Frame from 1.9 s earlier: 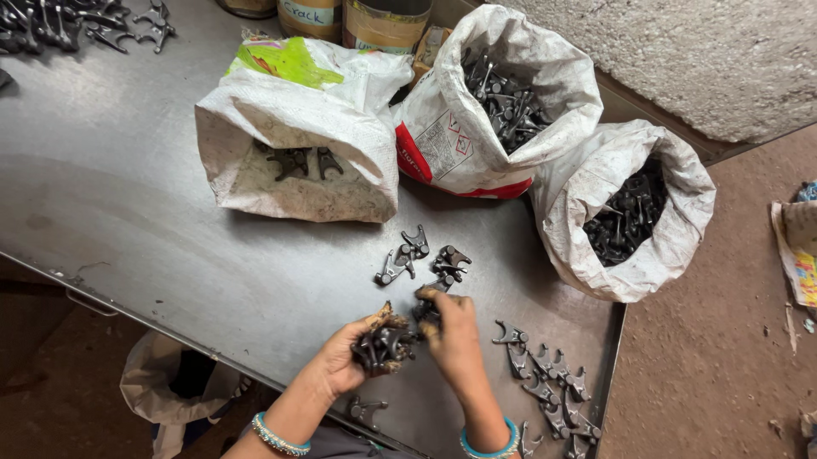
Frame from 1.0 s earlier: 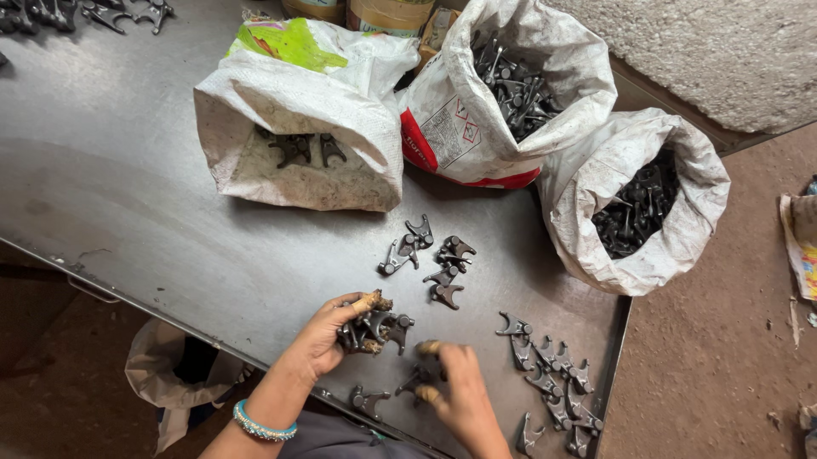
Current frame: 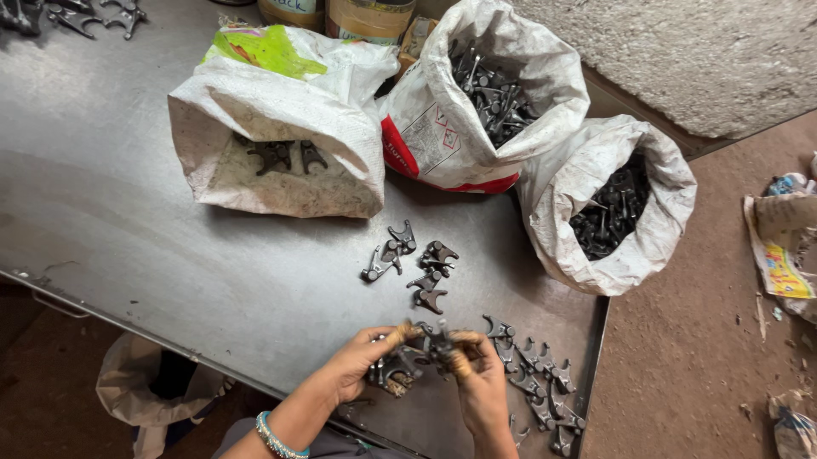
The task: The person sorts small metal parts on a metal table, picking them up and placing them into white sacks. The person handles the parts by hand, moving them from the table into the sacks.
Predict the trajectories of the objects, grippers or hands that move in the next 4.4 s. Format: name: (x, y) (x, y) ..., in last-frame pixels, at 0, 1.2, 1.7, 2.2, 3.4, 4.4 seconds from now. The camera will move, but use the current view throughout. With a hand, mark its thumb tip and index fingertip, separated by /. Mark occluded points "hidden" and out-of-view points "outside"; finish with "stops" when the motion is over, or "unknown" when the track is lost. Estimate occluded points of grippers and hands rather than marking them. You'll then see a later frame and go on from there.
dark metal shift fork: (438, 344) (417, 343) (426, 309) (437, 325) (419, 333) (410, 324)
small cluster of metal forks: (389, 251) (389, 251) (389, 251) (400, 241) (334, 327) (291, 157)
left hand: (400, 332)/(415, 335) (402, 333)/(405, 324) (361, 296)/(375, 294) (384, 260)/(401, 216) (330, 290)/(357, 301) (252, 164)/(298, 140)
right hand: (451, 351)/(452, 337) (435, 343)/(428, 329) (420, 324)/(431, 305) (445, 339)/(463, 316) (417, 345)/(431, 334) (419, 333)/(425, 310)

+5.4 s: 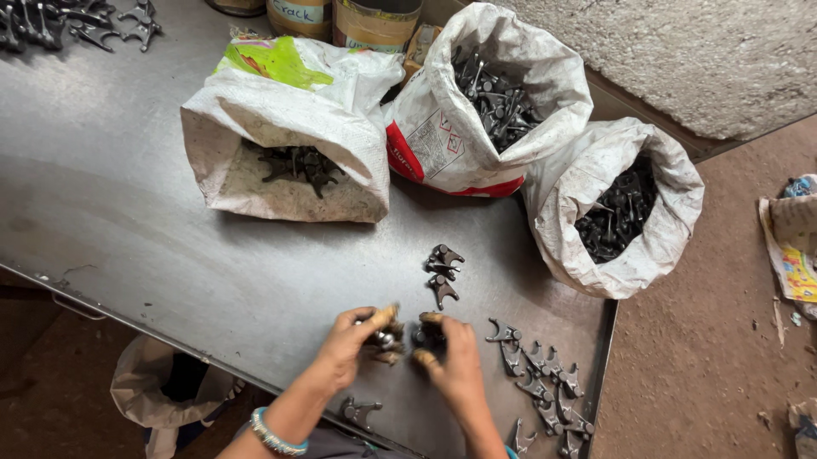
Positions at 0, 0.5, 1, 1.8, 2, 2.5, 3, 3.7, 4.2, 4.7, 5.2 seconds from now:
dark metal shift fork: (428, 337) (448, 346) (449, 346) (441, 344) (440, 343) hidden hidden hidden hidden hidden hidden
dark metal shift fork: (359, 411) (359, 411) (359, 411) (359, 411) (359, 411) (359, 411) (359, 411) (419, 356) hidden hidden hidden
gray metal shift fork: hidden hidden hidden (388, 320) (388, 320) (388, 320) (388, 320) (388, 321) (383, 321) (391, 352) (392, 352)
gray metal shift fork: hidden hidden hidden hidden hidden hidden (461, 400) (453, 359) (459, 356) (452, 350) (452, 340)
left hand: (388, 308)/(393, 319) (359, 422)/(348, 391) (395, 352)/(395, 337) (427, 354)/(422, 355) (425, 354)/(419, 355) (391, 323)/(407, 325) (317, 414)/(309, 356) (409, 376)/(394, 331) (406, 322)/(391, 310) (413, 342)/(412, 340) (411, 340)/(411, 339)
right hand: (421, 355)/(432, 322) (467, 352)/(465, 325) (464, 359)/(465, 331) (455, 352)/(453, 349) (449, 357)/(454, 343) (460, 374)/(467, 352) (450, 417)/(464, 386) (473, 371)/(473, 344) (472, 354)/(470, 343) (471, 346)/(468, 340) (470, 353)/(472, 342)

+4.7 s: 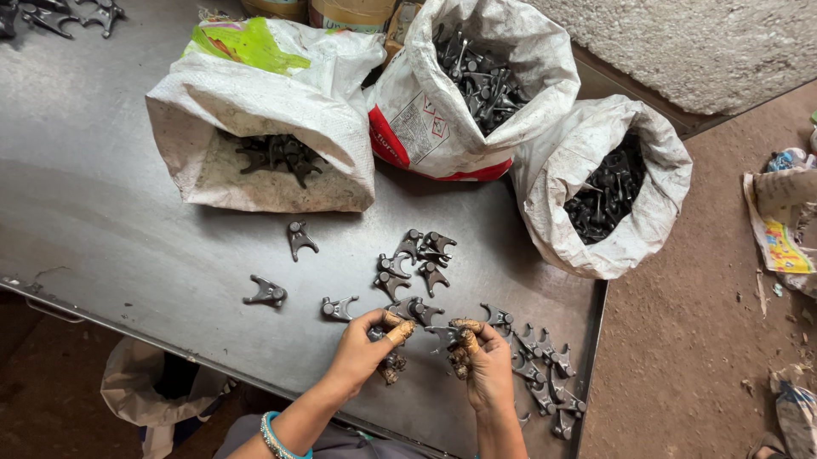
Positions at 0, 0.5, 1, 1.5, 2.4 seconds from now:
gray metal shift fork: (383, 342) (384, 341) (366, 366) (146, 414) hidden
gray metal shift fork: (446, 337) (445, 326) (402, 358) hidden hidden
dark metal shift fork: (424, 312) (424, 312) (424, 312) (420, 310) (536, 330)
left hand: (406, 330)/(405, 329) (403, 329)/(403, 327) (382, 350)/(375, 356) (152, 399)/(141, 380) (245, 331)/(215, 268)
right hand: (464, 331)/(460, 325) (463, 338)/(464, 327) (417, 359)/(425, 341) (408, 321)/(422, 298) (527, 336)/(547, 326)

